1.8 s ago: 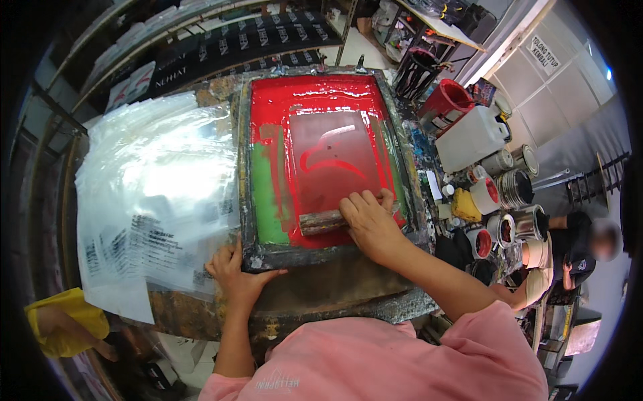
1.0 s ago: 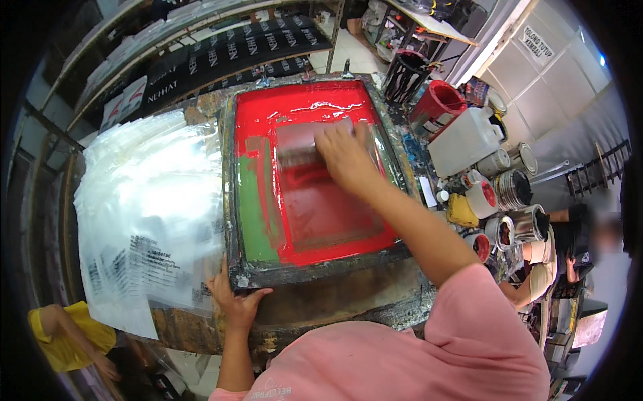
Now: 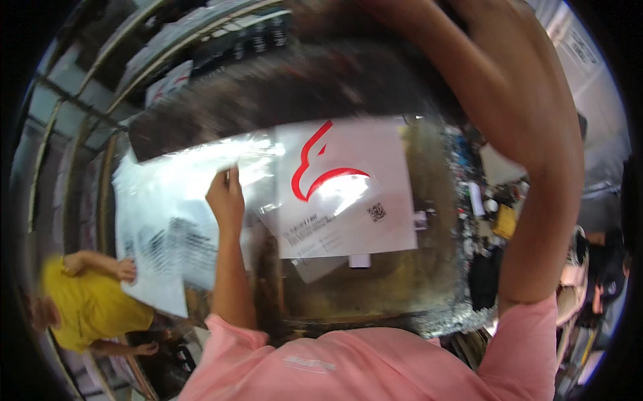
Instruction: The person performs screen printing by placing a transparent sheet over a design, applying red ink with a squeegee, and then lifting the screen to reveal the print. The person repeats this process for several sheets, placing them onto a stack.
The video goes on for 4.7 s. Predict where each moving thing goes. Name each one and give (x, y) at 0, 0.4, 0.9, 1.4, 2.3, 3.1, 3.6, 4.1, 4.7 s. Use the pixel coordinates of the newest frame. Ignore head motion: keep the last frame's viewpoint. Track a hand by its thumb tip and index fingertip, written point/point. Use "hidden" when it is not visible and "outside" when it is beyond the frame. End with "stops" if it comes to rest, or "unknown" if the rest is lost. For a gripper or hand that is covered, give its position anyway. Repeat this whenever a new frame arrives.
screen printing frame with red ink: (321, 85) (295, 127) (368, 118) (370, 127) (362, 175) (379, 158) (395, 94) (370, 60) (340, 98)
wooden squeegee: (342, 15) (393, 78) (360, 55) (360, 113) (360, 145) (393, 167) (389, 26) (365, 2) (379, 40)
transparent printed plastic sheet: (316, 195) (185, 247) (171, 338) (171, 338) hidden hidden hidden hidden hidden
transparent printed plastic sheet: hidden hidden (345, 193) (350, 190) hidden (353, 230) (368, 184) (345, 176) (175, 270)
transparent printed plastic sheet: hidden hidden (259, 231) (259, 231) (259, 231) (259, 231) (259, 231) (265, 221) (273, 210)
left hand: (235, 163)/(229, 165) (196, 263)/(170, 250) (397, 276)/(376, 218) (394, 283)/(386, 233) (309, 289)/(269, 254) (248, 227)/(192, 185) (326, 202)/(324, 192) (263, 140)/(259, 141) (339, 288)/(320, 230)
right hand: (368, 25)/(416, 28) (403, 82)/(440, 54) (393, 72)/(448, 88) (383, 62)/(455, 84) (369, 145)/(362, 134) (386, 171)/(428, 141) outside/(451, 46) outside/(450, 52) (384, 51)/(444, 56)

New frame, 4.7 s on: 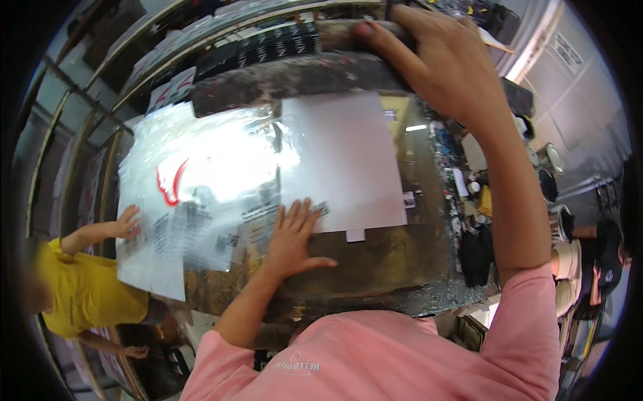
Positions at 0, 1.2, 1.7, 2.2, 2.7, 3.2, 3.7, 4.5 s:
screen printing frame with red ink: (342, 75) (360, 148) (356, 162) (358, 162) (365, 142) (351, 68) (299, 58) (344, 88)
wooden squeegee: (367, 38) (373, 174) (360, 168) (348, 95) (380, 184) (357, 28) (370, 14) (372, 50)
transparent printed plastic sheet: (281, 175) hidden hidden hidden hidden (348, 167) (318, 160) (178, 215)
transparent printed plastic sheet: hidden hidden hidden hidden hidden hidden (219, 183) (324, 171)
left hand: (337, 266)/(319, 211) (302, 237)/(268, 200) (311, 270)/(273, 236) (309, 272)/(265, 234) (285, 230)/(247, 202) (299, 126)/(295, 122) (254, 146)/(256, 148) (376, 248)/(352, 201)
right hand: (369, 42)/(412, 48) (384, 184)/(390, 157) (377, 171)/(368, 159) (358, 98)/(351, 82) (377, 199)/(397, 173) outside/(410, 39) (360, 16)/(403, 19) (372, 45)/(413, 46)

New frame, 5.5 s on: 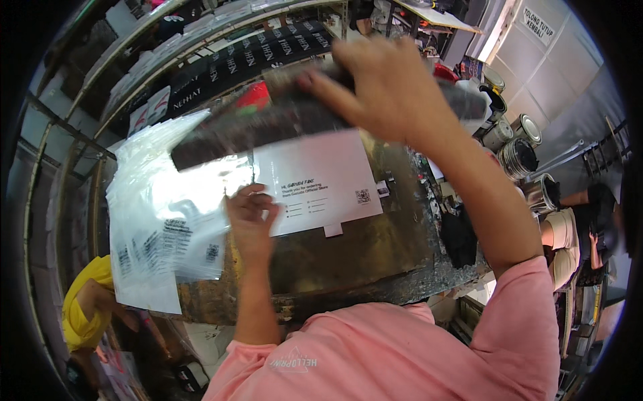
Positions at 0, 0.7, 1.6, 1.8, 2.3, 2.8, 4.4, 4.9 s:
screen printing frame with red ink: (316, 110) (328, 159) (330, 150) (326, 143) (306, 102) (300, 87) (299, 90) (320, 77)
wooden squeegee: (316, 80) (336, 169) (345, 195) (349, 191) (317, 67) (311, 50) (313, 51) (305, 43)
transparent printed plastic sheet: (320, 180) (320, 180) (320, 180) (320, 180) (320, 180) (310, 166) (128, 321) (128, 321)
transparent printed plastic sheet: hidden hidden hidden hidden (210, 182) (210, 182) (302, 169) (319, 167)
left hand: (291, 197)/(249, 177) (301, 268)/(260, 235) (298, 250)/(252, 223) (279, 233)/(239, 210) (341, 231)/(306, 183) (326, 248)/(302, 216) (370, 235)/(341, 192) (379, 252)/(356, 207)
right hand: (305, 84)/(345, 68) (353, 171)/(340, 157) (351, 204)/(355, 187) (341, 204)/(359, 181) (306, 62)/(352, 51) (301, 52)/(355, 45) (316, 52)/(352, 41) (293, 27)/(350, 46)

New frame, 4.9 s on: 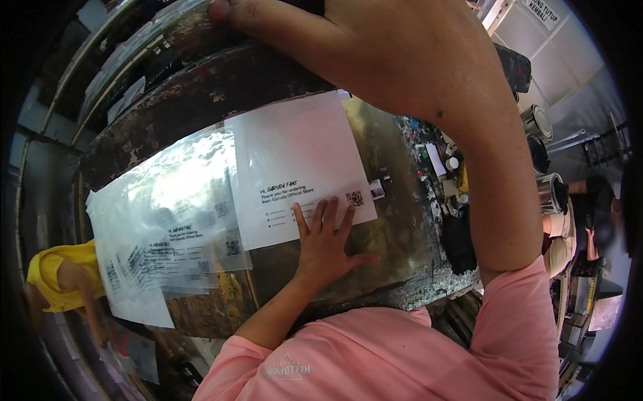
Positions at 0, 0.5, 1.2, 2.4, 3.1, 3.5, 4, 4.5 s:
screen printing frame with red ink: (281, 75) (296, 134) (310, 150) (299, 144) (205, 55) (213, 106) (242, 84) (274, 63)
wooden squeegee: (251, 20) (313, 151) (319, 161) (329, 196) outside (281, 25) (268, 16) (237, 11)
transparent printed plastic sheet: (301, 170) (298, 234) hidden hidden (288, 158) (181, 232) (125, 283) (125, 283)
transparent printed plastic sheet: (204, 206) (204, 206) (204, 206) (204, 206) (204, 206) (229, 192) (267, 173) (297, 169)
left hand: (374, 259)/(347, 209) (235, 238)/(187, 199) (287, 277)/(240, 241) (251, 249)/(200, 223) (241, 121)/(239, 119) (145, 252)/(145, 253) (344, 241)/(314, 190) (376, 250)/(354, 202)
right hand: outside/(335, 18) (321, 156)/(346, 120) (340, 162)/(325, 147) (324, 212)/(348, 175) outside (280, 24)/(347, 15) (255, 20)/(333, 6) outside/(327, 13)

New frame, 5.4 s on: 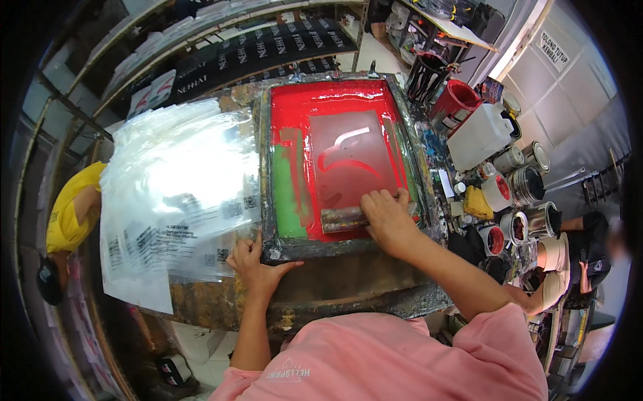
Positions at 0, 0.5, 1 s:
wooden squeegee: (357, 218) (334, 116) (345, 139)
left hand: (298, 267)/(259, 234) (297, 280)/(256, 240) (299, 269)/(251, 234)
right hand: (371, 220)/(364, 201) (347, 119)/(338, 106) (357, 140)/(351, 132)

